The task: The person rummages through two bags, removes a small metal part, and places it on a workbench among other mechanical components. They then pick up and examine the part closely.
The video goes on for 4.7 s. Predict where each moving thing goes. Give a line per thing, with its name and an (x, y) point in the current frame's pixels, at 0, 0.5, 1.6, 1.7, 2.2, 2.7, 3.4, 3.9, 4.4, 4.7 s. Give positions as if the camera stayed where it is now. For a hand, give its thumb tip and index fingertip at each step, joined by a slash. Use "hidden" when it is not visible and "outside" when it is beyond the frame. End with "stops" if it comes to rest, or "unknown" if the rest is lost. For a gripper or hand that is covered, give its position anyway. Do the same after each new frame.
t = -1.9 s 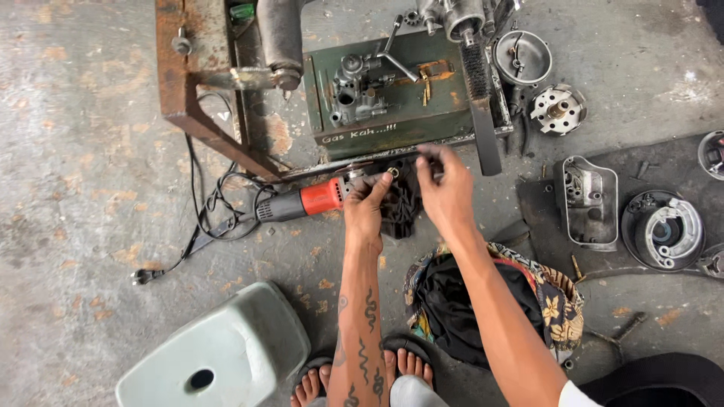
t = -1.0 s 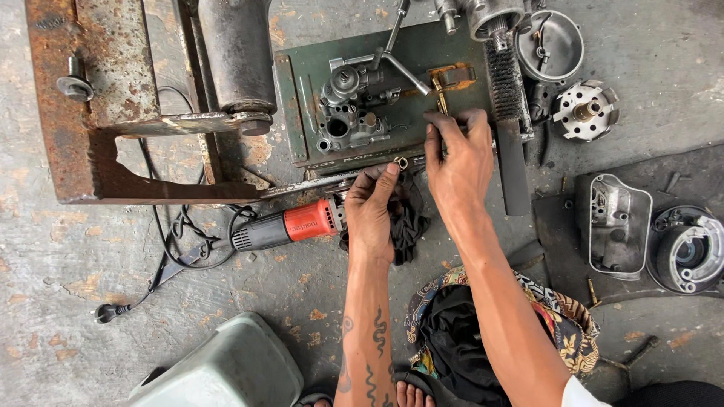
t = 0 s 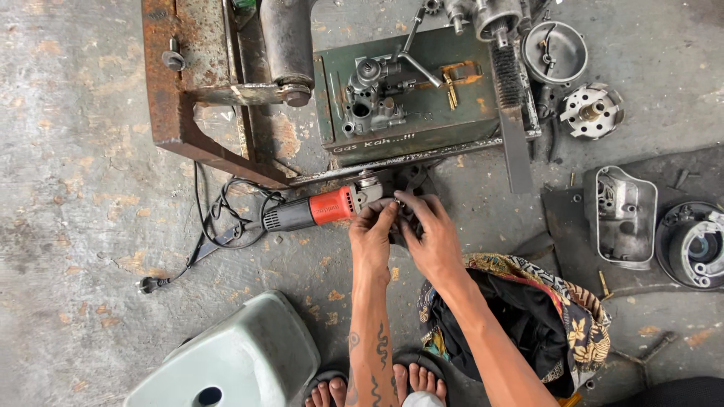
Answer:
small brass ring fitting: (399, 203) (396, 212) (406, 170) (403, 172) (387, 218) (356, 258) (359, 260) (363, 259) (367, 251) (368, 255)
left hand: (395, 202)/(396, 204) (393, 212)/(393, 221) (399, 169)/(404, 175) (398, 170)/(402, 177) (378, 212)/(382, 224) (354, 253)/(361, 261) (353, 254)/(360, 259) (357, 253)/(363, 260) (362, 248)/(369, 256) (365, 252)/(369, 257)
right hand: (403, 220)/(395, 192) (404, 224)/(393, 206) (422, 149)/(427, 112) (425, 151)/(430, 112) (386, 225)/(380, 206) (360, 262)/(347, 250) (360, 266)/(357, 257) (359, 268)/(363, 256) (373, 262)/(368, 251) (375, 261)/(367, 252)

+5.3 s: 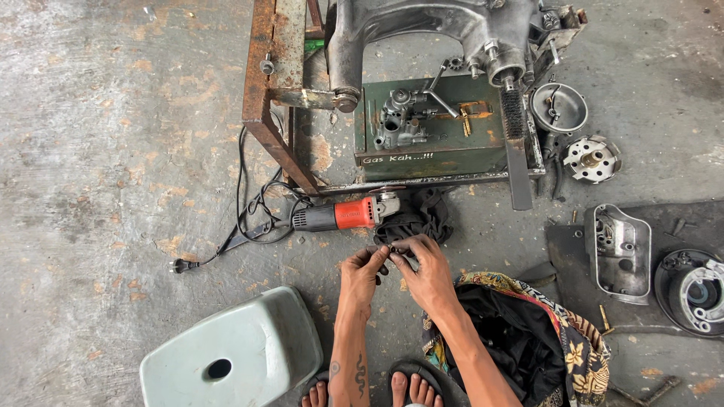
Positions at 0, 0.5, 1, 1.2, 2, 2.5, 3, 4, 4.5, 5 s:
small brass ring fitting: (391, 249) (389, 247) (394, 241) (395, 239) (397, 239) (391, 275) (395, 263) (397, 240) (405, 247) (406, 249)
left hand: (387, 249)/(388, 254) (386, 248)/(387, 252) (389, 240)/(391, 246) (392, 238)/(392, 241) (393, 238)/(393, 242) (389, 273)/(386, 278) (392, 261)/(391, 257) (391, 243)/(395, 236) (395, 248)/(399, 243) (405, 253)/(398, 239)
right hand: (393, 255)/(392, 246) (393, 255)/(388, 242) (397, 246)/(396, 235) (397, 245)/(395, 231) (398, 244)/(401, 234) (393, 284)/(389, 271) (442, 206)/(439, 204) (405, 249)/(400, 256) (401, 256)/(398, 266) (413, 257)/(416, 256)

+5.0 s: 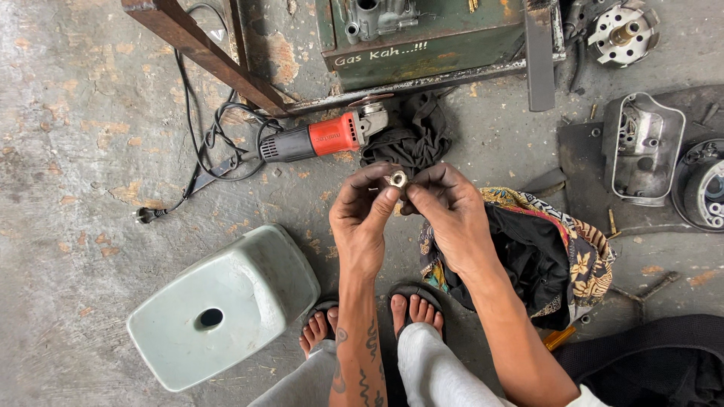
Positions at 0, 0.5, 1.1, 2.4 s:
small brass ring fitting: (398, 180) (413, 187) (397, 175) (398, 175)
left hand: (397, 187)/(387, 170) (415, 197)/(407, 172) (390, 182)/(391, 183) (393, 181)/(390, 177)

